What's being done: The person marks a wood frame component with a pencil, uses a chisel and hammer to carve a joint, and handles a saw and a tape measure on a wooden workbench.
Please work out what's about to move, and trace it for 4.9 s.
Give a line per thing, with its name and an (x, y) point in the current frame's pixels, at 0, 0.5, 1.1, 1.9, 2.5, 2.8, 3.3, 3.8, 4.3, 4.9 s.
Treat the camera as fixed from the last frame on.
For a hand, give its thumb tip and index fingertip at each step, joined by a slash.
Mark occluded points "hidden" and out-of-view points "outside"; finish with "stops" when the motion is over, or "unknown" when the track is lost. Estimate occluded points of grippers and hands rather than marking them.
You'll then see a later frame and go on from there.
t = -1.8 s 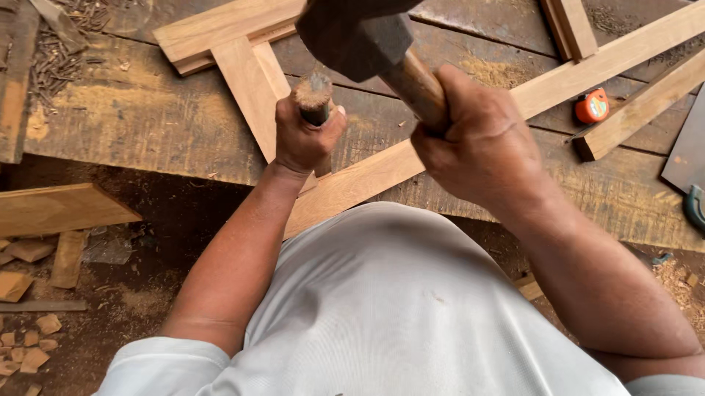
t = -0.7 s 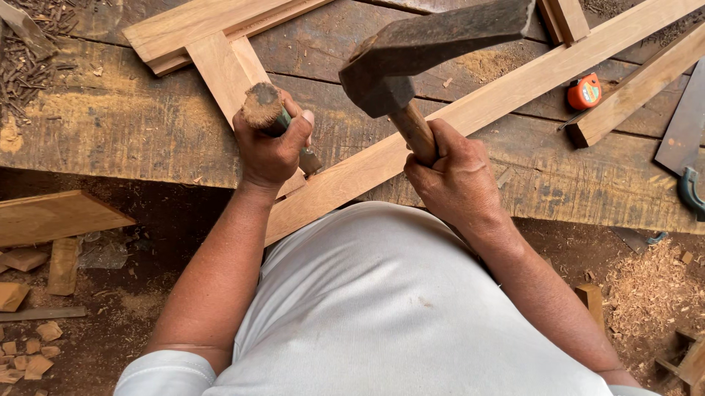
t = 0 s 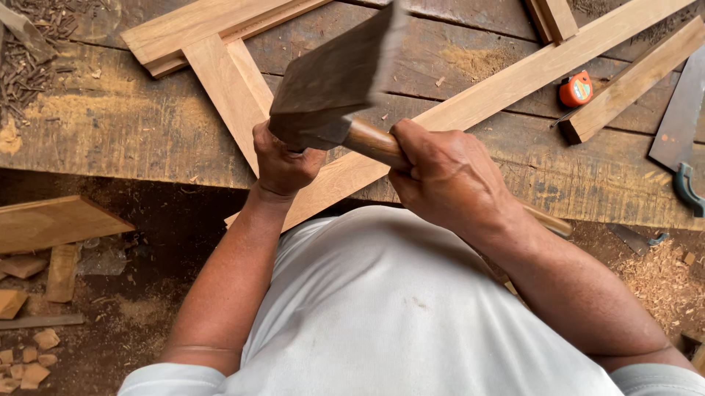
green-handled chisel: (294, 147) (254, 116) (282, 133) (287, 128) (249, 109) (277, 122) (289, 154) (266, 112) (279, 138) (358, 143)
adze-style hammer with wooden handle: (377, 144) (397, 119) (412, 137) (368, 117) (407, 104) (415, 120) (364, 147) (404, 136) (393, 145) (457, 210)
left hand: (329, 128)/(324, 122) (286, 107)/(275, 111) (316, 127)/(305, 128) (321, 124)/(314, 111) (271, 104)/(262, 98) (304, 118)/(293, 110) (327, 131)/(324, 120) (290, 111)/(280, 101) (312, 128)/(310, 117) (368, 154)/(356, 137)
right hand: (402, 163)/(408, 154) (412, 147)/(419, 148) (417, 159)/(426, 160) (392, 148)/(400, 139) (408, 129)/(425, 129) (417, 141)/(427, 141) (390, 161)/(397, 153) (408, 155)/(410, 141) (402, 168)/(404, 151) (457, 242)/(459, 237)

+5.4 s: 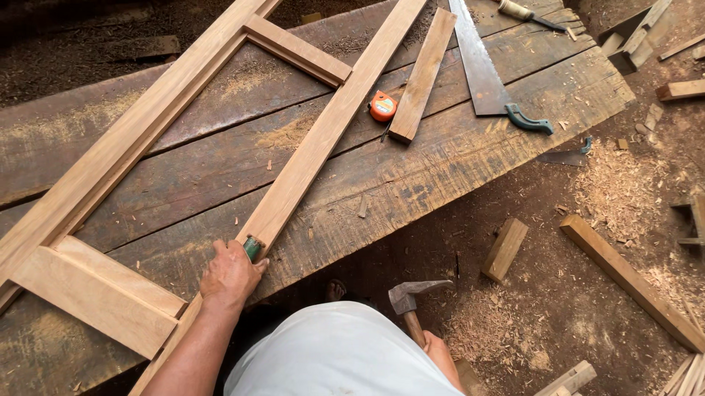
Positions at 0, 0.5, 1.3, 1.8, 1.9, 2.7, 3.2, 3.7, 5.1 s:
green-handled chisel: (252, 249) (212, 274) (130, 304) (214, 113) (222, 102) (239, 83) (246, 80) (244, 81) hidden
adze-style hammer with wooden handle: (412, 319) (403, 314) (401, 257) (410, 228) (417, 232) (418, 231) (418, 231) (418, 233) (310, 56)
long wooden frame with crossrails: (297, 51) (270, 66) (239, 86) stops
left hand: (268, 263)/(236, 253) (231, 286)/(196, 280) (161, 297)/(143, 298) (233, 94)/(229, 103) (239, 80)/(235, 90) (255, 67)/(253, 76) (264, 65)/(260, 75) (261, 63)/(261, 76) (286, 66)/(280, 68)
right hand: (417, 346)/(413, 342) (409, 334)/(411, 340) (399, 280)/(403, 273) (421, 246)/(425, 239) (423, 247)/(425, 238) (428, 244)/(421, 240) (426, 248)/(421, 238) (426, 249)/(421, 239) (338, 60)/(337, 50)

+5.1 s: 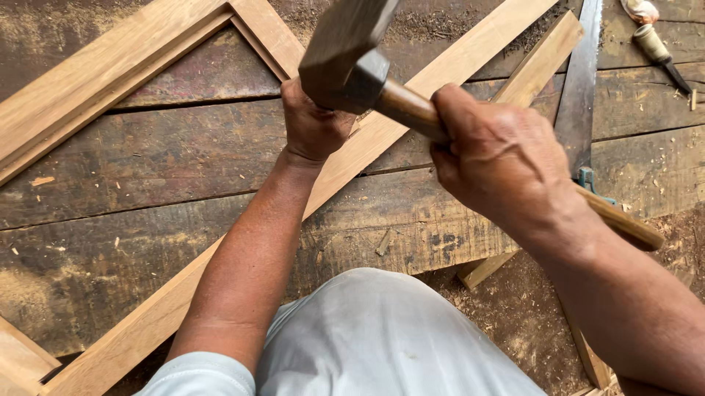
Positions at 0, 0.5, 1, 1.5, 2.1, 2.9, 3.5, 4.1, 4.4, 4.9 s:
green-handled chisel: hidden (322, 100) (322, 98) (323, 102) (284, 97) (318, 87) (342, 51) (350, 38) (351, 44) (340, 80)
adze-style hammer with wooden handle: (410, 110) (416, 101) (402, 94) (394, 93) (463, 170) (491, 169) (516, 186) (510, 166) (513, 95) (445, 28)
left hand: (366, 92)/(356, 87) (359, 91)/(354, 77) (355, 85)/(345, 78) (348, 97)/(344, 90) (311, 84)/(303, 93) (349, 76)/(340, 81) (361, 37)/(350, 41) (368, 23)/(358, 27) (372, 30)/(369, 31) (359, 61)/(335, 38)
right hand: (445, 132)/(452, 123) (438, 126)/(445, 128) (434, 122)/(440, 117) (431, 123)/(436, 124) (455, 192)/(458, 190) (477, 181)/(485, 179) (499, 195)/(504, 194) (497, 175)/(506, 171) (513, 110)/(522, 108) (483, 46)/(490, 31)

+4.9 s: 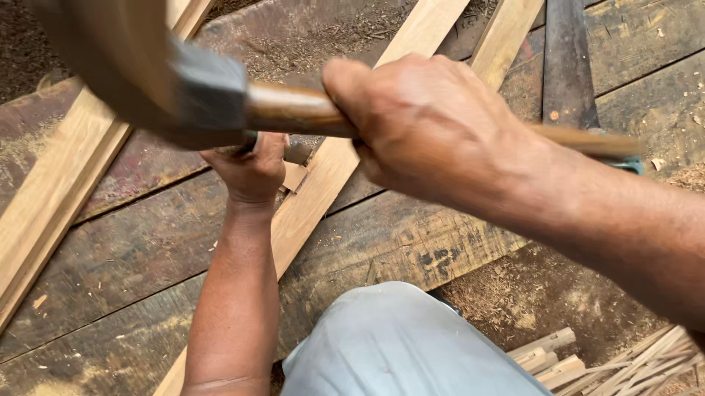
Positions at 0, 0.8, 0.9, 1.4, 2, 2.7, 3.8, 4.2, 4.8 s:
green-handled chisel: (253, 144) (218, 122) (223, 121) (234, 124) (244, 133) (244, 132) (267, 143) (263, 154) (244, 150)
adze-style hammer with wooden handle: (297, 111) (406, 92) (419, 93) (433, 101) (360, 102) (298, 85) (372, 96) (332, 122) (299, 123)
left hand: (270, 115)/(230, 106) (241, 100)/(229, 106) (247, 100)/(236, 105) (255, 101)/(244, 109) (269, 105)/(257, 101) (261, 125)/(243, 118) (289, 122)/(266, 120) (292, 128)/(280, 132) (278, 123)/(266, 112)
right hand: (355, 111)/(353, 97) (412, 116)/(426, 117) (416, 117)/(432, 117) (425, 122)/(441, 119) (394, 122)/(404, 116) (364, 109)/(373, 101) (394, 130)/(405, 111) (381, 144)/(390, 127) (366, 126)/(368, 119)

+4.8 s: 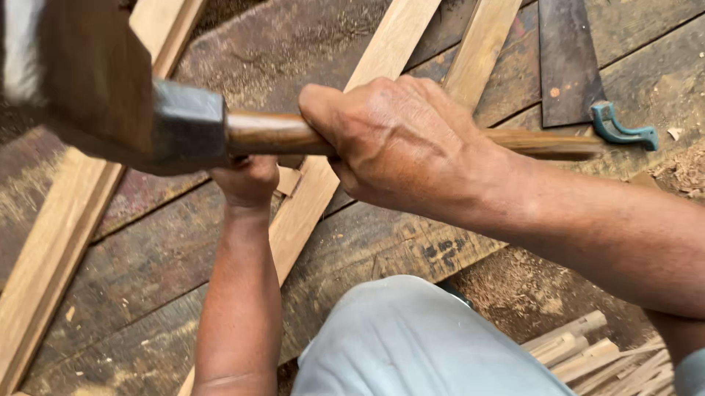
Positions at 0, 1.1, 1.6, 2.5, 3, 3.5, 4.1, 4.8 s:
green-handled chisel: (240, 161) (221, 138) (244, 161) (208, 163) (160, 238) (157, 206) (228, 148) hidden
adze-style hammer with wooden handle: (275, 133) (328, 44) (282, 116) (346, 127) (453, 241) (450, 255) (453, 254) (312, 142)
left hand: (271, 132)/(257, 123) (240, 115)/(232, 121) (253, 135)/(239, 123) (199, 136)/(198, 138) (180, 217)/(171, 217) (162, 206)/(153, 203) (239, 135)/(231, 134) (284, 129)/(263, 121)
right hand: (342, 130)/(342, 124) (358, 101)/(370, 87) (337, 134)/(335, 123) (377, 152)/(385, 150) (471, 267)/(468, 259) (456, 287)/(454, 278) (460, 286)/(457, 276) (373, 148)/(378, 149)

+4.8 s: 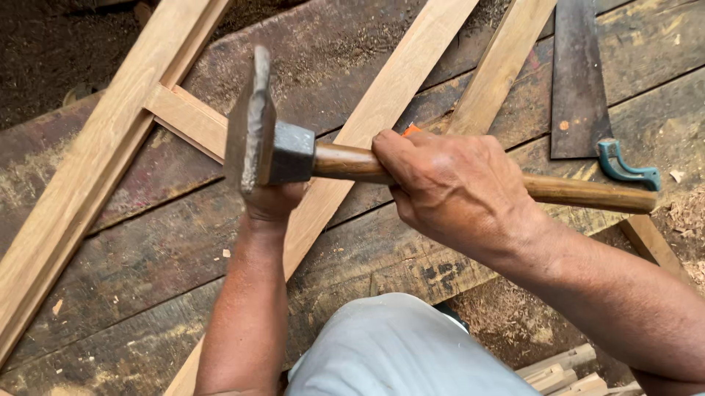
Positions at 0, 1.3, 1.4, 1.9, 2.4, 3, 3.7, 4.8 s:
green-handled chisel: hidden (304, 217) (301, 231) (277, 231) (348, 199) (443, 155) (557, 172) (435, 123)
adze-style hammer with wooden handle: (355, 164) (514, 187) (523, 188) (500, 177) (613, 145) (646, 134) stops
long wooden frame with crossrails: (204, 128) (251, 119) (255, 126) (224, 129) (237, 145) stops
short loose wooden plank: (502, 66) (502, 66) (502, 66) (502, 66) (502, 66) (502, 66) (642, 103) outside
orange tape measure: (411, 131) (411, 131) (411, 131) (411, 131) (411, 131) (411, 131) (411, 131) (456, 118)
left hand: (304, 137)/(284, 127) (302, 222)/(292, 209) (293, 234)/(286, 225) (297, 247)/(262, 231) (342, 228)/(307, 224) (457, 175)/(425, 151) (596, 195)/(560, 164) (470, 126)/(431, 131)

